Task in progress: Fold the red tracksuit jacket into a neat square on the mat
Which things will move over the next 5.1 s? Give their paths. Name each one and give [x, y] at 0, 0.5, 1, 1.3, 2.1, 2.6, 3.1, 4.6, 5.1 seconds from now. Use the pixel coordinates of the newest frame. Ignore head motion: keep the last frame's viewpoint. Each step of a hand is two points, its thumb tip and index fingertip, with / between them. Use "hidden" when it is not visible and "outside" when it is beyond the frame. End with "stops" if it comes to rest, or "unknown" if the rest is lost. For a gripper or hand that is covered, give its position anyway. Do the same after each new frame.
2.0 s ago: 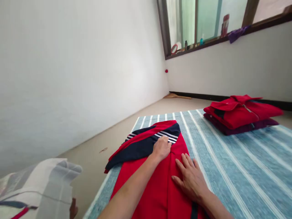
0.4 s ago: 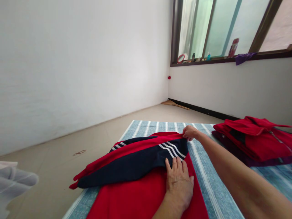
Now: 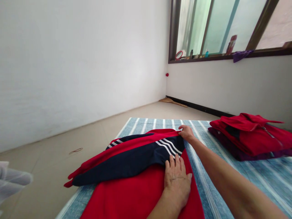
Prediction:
red and navy tracksuit jacket with white stripes: [142, 189] [144, 190] [143, 194] [144, 208] outside [139, 218] [141, 205] [142, 201] [142, 192]
left hand: [191, 172]/[182, 158] [192, 173]/[182, 158] [193, 174]/[179, 157] [198, 188]/[184, 161] outside [91, 172]/[87, 167] [91, 139]/[90, 140] unknown
right hand: [179, 131]/[179, 129] [179, 145]/[174, 142] [176, 146]/[175, 139] [178, 154]/[177, 145] [175, 186]/[176, 169] [168, 157]/[169, 149] [164, 159]/[167, 150] [172, 143]/[173, 134] [171, 142]/[168, 138]

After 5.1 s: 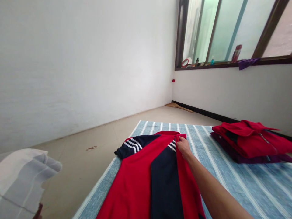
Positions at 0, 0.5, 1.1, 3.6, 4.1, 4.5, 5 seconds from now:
red and navy tracksuit jacket with white stripes: [151, 181] [152, 175] [151, 178] [150, 180] [150, 180] [151, 186] [158, 212]

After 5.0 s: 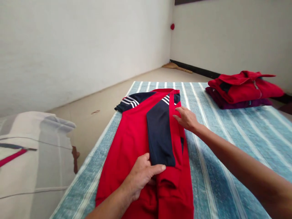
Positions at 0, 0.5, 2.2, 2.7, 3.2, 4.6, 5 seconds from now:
red and navy tracksuit jacket with white stripes: [150, 140] [151, 152] [148, 155] [144, 153] [143, 144] [142, 130] [146, 127]
left hand: [169, 166]/[164, 159] [170, 192]/[162, 176] unknown
right hand: [174, 115]/[174, 111] [184, 190]/[181, 179] [176, 215]/[166, 210] unknown

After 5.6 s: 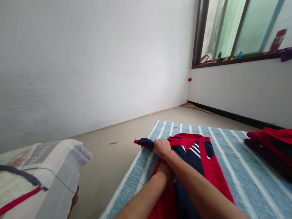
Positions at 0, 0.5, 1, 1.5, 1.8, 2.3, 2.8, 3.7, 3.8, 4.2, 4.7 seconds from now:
red and navy tracksuit jacket with white stripes: [185, 189] [187, 187] [188, 183] stops
left hand: [177, 172]/[187, 166] [176, 175]/[183, 156] [170, 138]/[169, 140] [172, 141]/[172, 138] [172, 141]/[172, 140] [173, 141]/[174, 141] [173, 142]/[174, 143] [174, 144]/[175, 144] [174, 144]/[175, 143] [173, 143]/[174, 144] [171, 141]/[172, 142]
right hand: [155, 141]/[155, 144] [234, 165]/[232, 161] [229, 170]/[232, 179] [191, 143]/[193, 149] [175, 136]/[173, 138] [177, 139]/[176, 141] [175, 133]/[175, 135] [176, 135]/[176, 136] [177, 136]/[176, 137] [176, 131]/[176, 133] [173, 132]/[172, 127]

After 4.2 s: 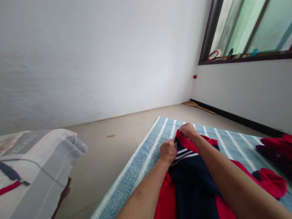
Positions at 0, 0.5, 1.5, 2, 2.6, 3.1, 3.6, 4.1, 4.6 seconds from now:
red and navy tracksuit jacket with white stripes: [191, 189] [189, 187] [189, 184] [188, 184] [189, 205] outside outside outside outside
left hand: [175, 143]/[175, 144] [172, 140]/[173, 142] [174, 131]/[173, 129] [173, 129]/[171, 132] [141, 206]/[138, 193] unknown
right hand: [179, 130]/[178, 132] [176, 130]/[174, 125] [227, 167]/[235, 174] [235, 162]/[243, 170] [240, 183]/[235, 167] [248, 164]/[235, 161] [247, 158]/[235, 149] [233, 201]/[222, 183] outside

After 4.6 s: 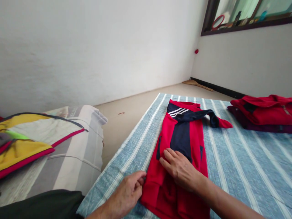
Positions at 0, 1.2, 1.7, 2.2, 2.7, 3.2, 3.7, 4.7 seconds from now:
red and navy tracksuit jacket with white stripes: [182, 147] [183, 147] [181, 145] [180, 144] [181, 141] [180, 140] [180, 136] [181, 132]
left hand: [140, 188]/[148, 182] [143, 197]/[156, 176] [147, 187]/[158, 179] [162, 184]/[159, 182] [173, 142]/[170, 134] [173, 141]/[171, 135] [174, 128]/[172, 122] [176, 128]/[173, 122]
right hand: [166, 167]/[162, 163] [175, 166]/[166, 167] [169, 134]/[170, 134] [173, 135]/[174, 134] [172, 125]/[173, 128] [177, 115]/[178, 117] [179, 115]/[180, 118] [173, 100]/[173, 100]

